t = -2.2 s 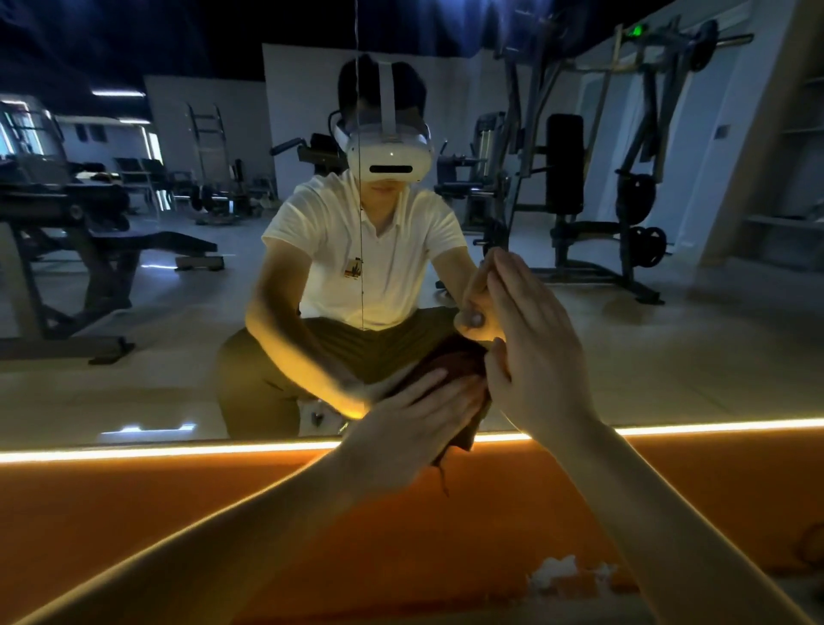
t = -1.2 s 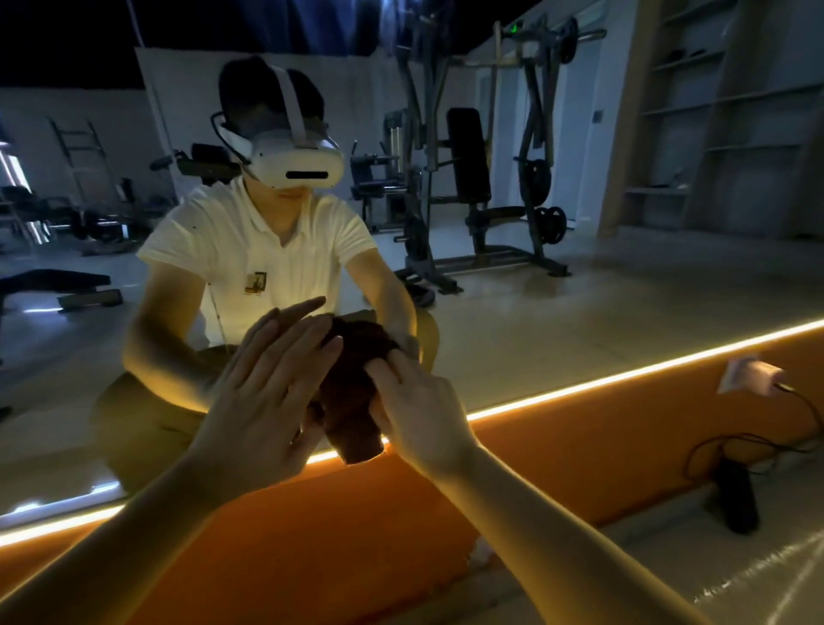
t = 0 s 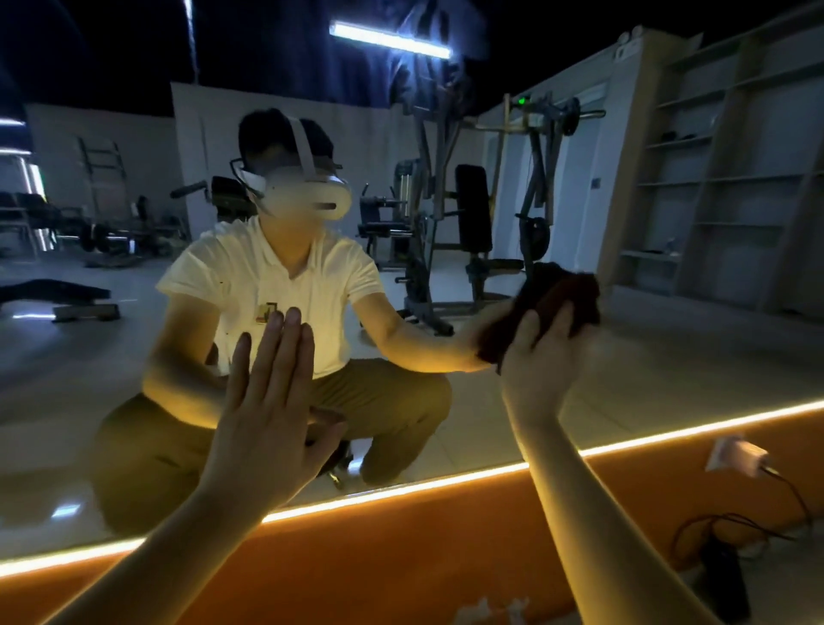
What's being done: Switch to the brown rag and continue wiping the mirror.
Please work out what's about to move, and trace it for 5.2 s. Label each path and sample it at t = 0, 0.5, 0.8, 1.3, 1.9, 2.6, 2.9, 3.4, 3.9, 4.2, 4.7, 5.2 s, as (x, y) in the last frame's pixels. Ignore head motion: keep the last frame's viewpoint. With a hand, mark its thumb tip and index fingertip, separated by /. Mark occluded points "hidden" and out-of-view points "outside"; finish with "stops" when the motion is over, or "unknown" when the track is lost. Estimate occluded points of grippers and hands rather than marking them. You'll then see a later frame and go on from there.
brown rag: (547, 309) (411, 278) (589, 182) (577, 42) outside outside outside outside outside outside outside outside
left hand: (343, 410)/(297, 330) (343, 401)/(302, 327) (344, 311)/(316, 229) (365, 140)/(306, 40) (375, 163)/(307, 49) (352, 54)/outside (351, 60)/outside (386, 61)/outside (473, 33)/outside (465, 27)/outside outside outside
right hand: (539, 313)/(565, 303) (407, 316)/(410, 267) (576, 190)/(612, 155) (570, 50)/outside (446, 35)/outside outside outside outside outside outside outside (705, 55)/(730, 2)

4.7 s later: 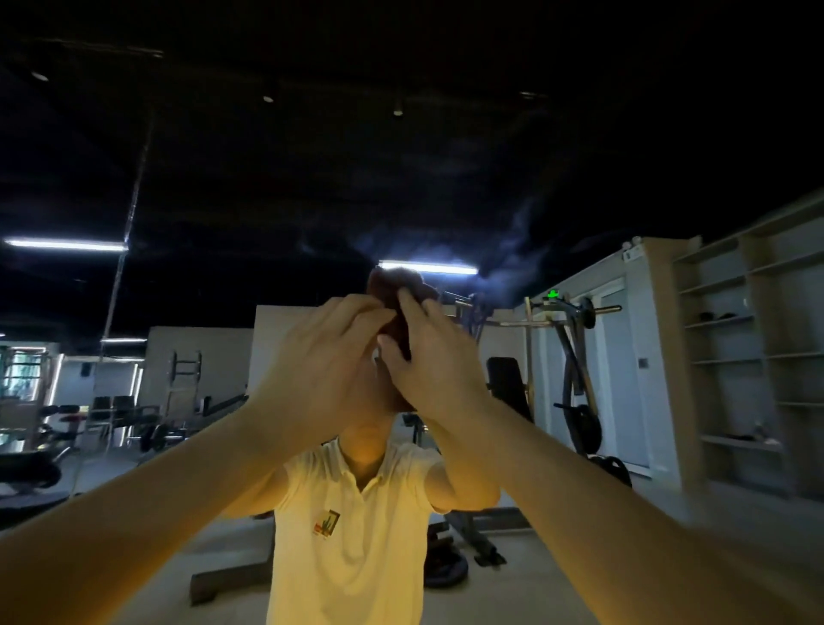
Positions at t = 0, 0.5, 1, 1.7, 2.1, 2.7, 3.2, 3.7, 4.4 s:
brown rag: (399, 309) (446, 260) (445, 249) (440, 304) (477, 352) (471, 344) (434, 285) (413, 287) (463, 270)
left hand: (373, 346)/(384, 318) (460, 267)/(437, 223) (451, 277)/(451, 228) (430, 341)/(445, 289) (464, 389)/(487, 341) (460, 384)/(478, 336) (464, 322)/(443, 261) (413, 255)/(417, 252) (503, 283)/(499, 240)
right hand: (385, 328)/(401, 285) (567, 341)/(580, 298) (564, 339)/(584, 303) (540, 292)/(562, 253) (524, 295)/(556, 256) stops

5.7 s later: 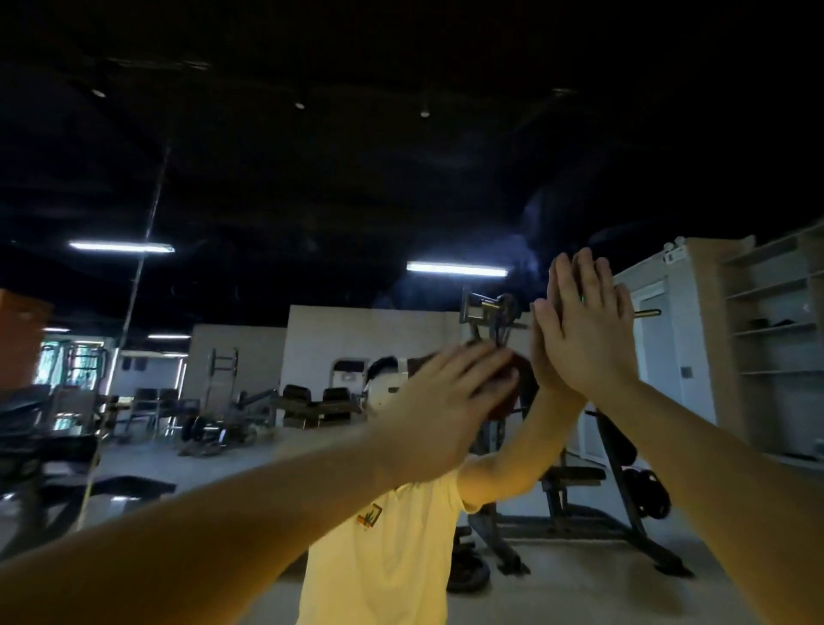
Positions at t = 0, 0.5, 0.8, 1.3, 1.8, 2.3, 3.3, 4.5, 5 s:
brown rag: (483, 384) (365, 290) (479, 442) (306, 387) (544, 579) (397, 588) outside outside (656, 532)
left hand: (474, 414)/(507, 366) (384, 315)/(372, 267) (457, 481)/(514, 439) (334, 411)/(326, 357) outside/(602, 580) outside/(416, 569) outside outside (676, 558)/(673, 503)
right hand: (546, 298)/(570, 255) (534, 306)/(563, 248) (553, 406)/(580, 349) (538, 504)/(570, 409) outside/(619, 535) outside/(644, 575) (690, 532)/(716, 465) (695, 533)/(723, 468) (744, 529)/(725, 463)

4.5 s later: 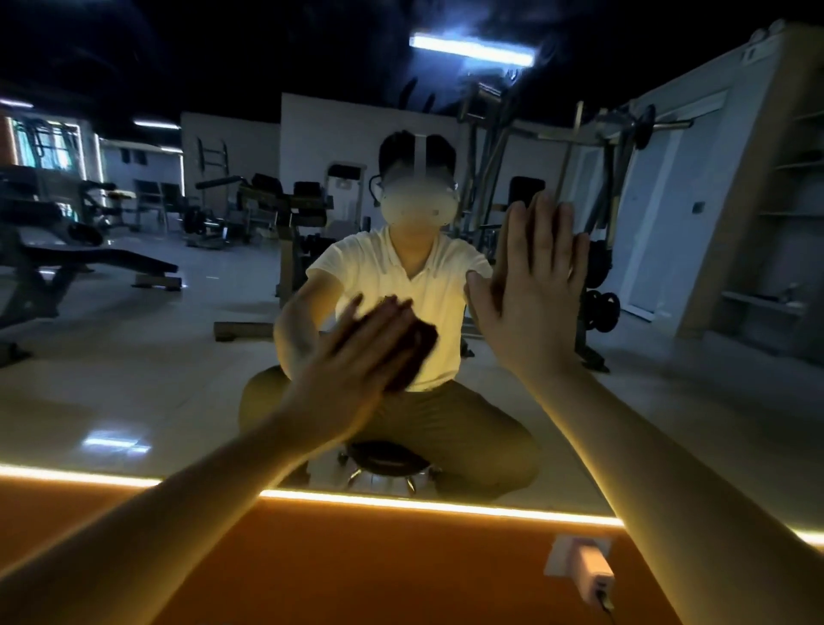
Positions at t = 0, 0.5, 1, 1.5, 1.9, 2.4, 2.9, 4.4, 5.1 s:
brown rag: (393, 348) (438, 258) (374, 32) outside (512, 8) (543, 1) outside (590, 2) outside
left hand: (384, 368)/(415, 332) (450, 281)/(464, 234) (398, 73)/outside outside (487, 53)/outside (537, 39)/outside outside (543, 41)/outside outside
right hand: (479, 263)/(530, 203) (512, 254)/(531, 195) (540, 105)/(589, 10) (597, 27)/outside outside outside outside outside outside

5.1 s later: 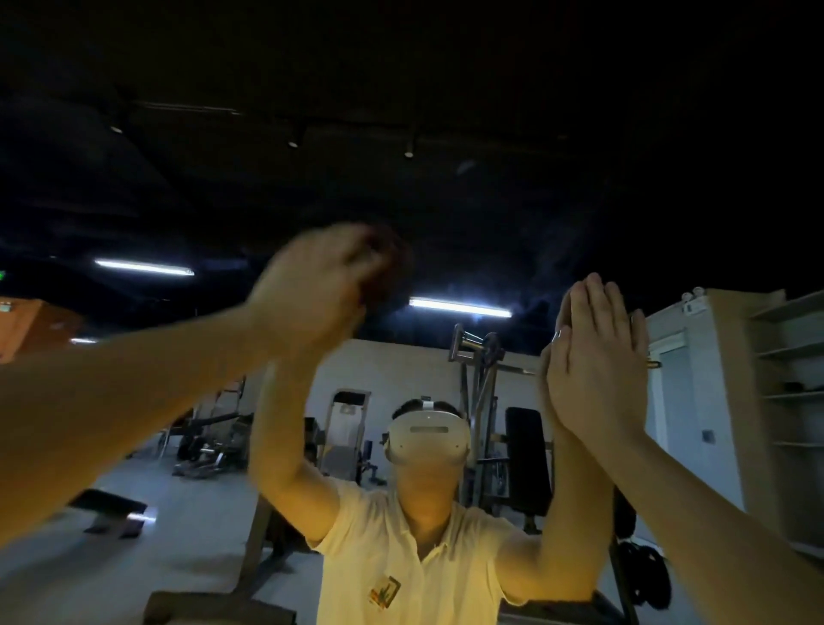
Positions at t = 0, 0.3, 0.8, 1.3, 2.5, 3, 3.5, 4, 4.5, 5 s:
brown rag: (367, 264) (407, 326) (405, 231) (476, 362) outside outside outside (642, 432) (560, 271) (536, 257)
left hand: (355, 300)/(374, 248) (425, 366)/(437, 312) (432, 253)/(433, 202) (492, 407)/(502, 363) outside outside outside (673, 476)/(660, 430) (581, 287)/(557, 258) (546, 276)/(529, 241)
right hand: (570, 330)/(587, 288) (567, 329)/(586, 287) (564, 331)/(583, 286) (570, 333)/(582, 287) (602, 600)/(655, 490) outside/(655, 520) outside/(679, 528) (796, 423)/(792, 364) (752, 346)/(746, 296) (765, 346)/(761, 298)

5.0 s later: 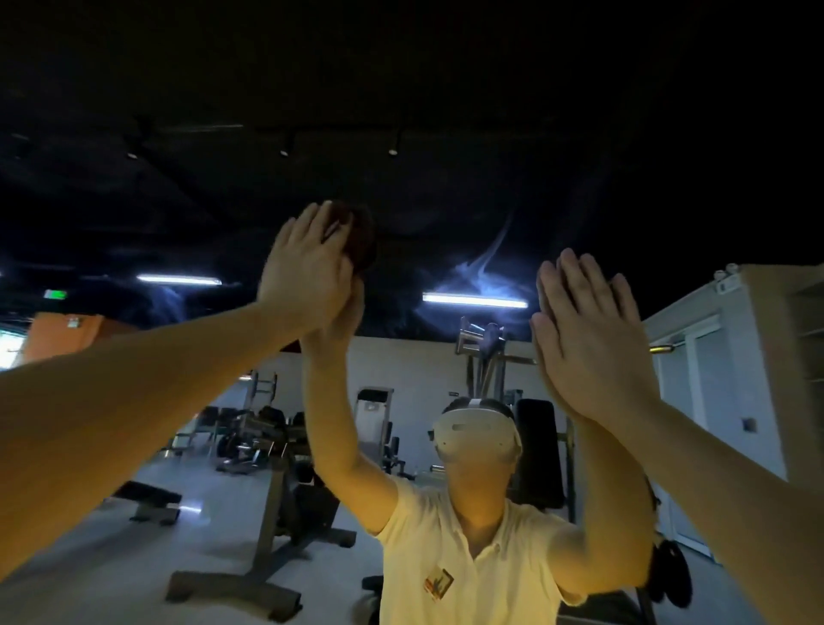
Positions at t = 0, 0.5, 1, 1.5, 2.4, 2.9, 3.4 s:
brown rag: (342, 238) (511, 304) (569, 228) (299, 265) (290, 295) (462, 373) (502, 432)
left hand: (345, 255)/(343, 224) (494, 324)/(518, 285) (584, 251)/(590, 212) (306, 282)/(296, 258) (313, 318)/(300, 287) (446, 414)/(472, 378) (468, 484)/(511, 463)
right hand: (546, 308)/(557, 262) (656, 322)/(678, 281) (626, 323)/(675, 281) (623, 325)/(674, 280) (607, 366)/(657, 321) stops

